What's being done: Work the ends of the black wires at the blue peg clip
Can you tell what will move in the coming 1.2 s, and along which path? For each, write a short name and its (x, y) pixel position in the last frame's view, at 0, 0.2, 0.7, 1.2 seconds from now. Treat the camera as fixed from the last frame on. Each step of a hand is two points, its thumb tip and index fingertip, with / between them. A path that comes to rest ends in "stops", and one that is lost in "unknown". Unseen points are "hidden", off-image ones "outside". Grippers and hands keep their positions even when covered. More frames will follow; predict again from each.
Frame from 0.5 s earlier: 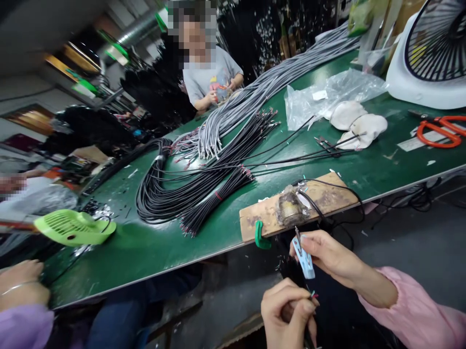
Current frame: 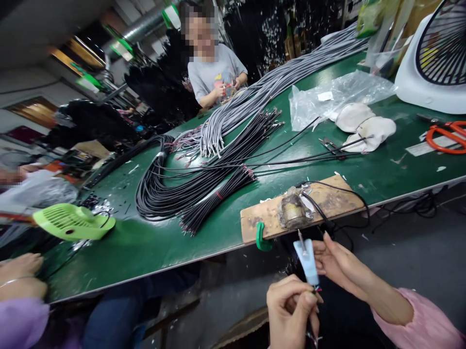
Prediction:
bundle of short black wires with red band: (315, 318) (310, 334) outside (329, 303)
left hand: (315, 292)/(321, 299) (288, 315)/(300, 325) (242, 330)/(250, 339) (258, 324)/(267, 309)
right hand: (323, 235)/(309, 259) (322, 310)/outside (322, 343)/(306, 305) (349, 284)/(341, 290)

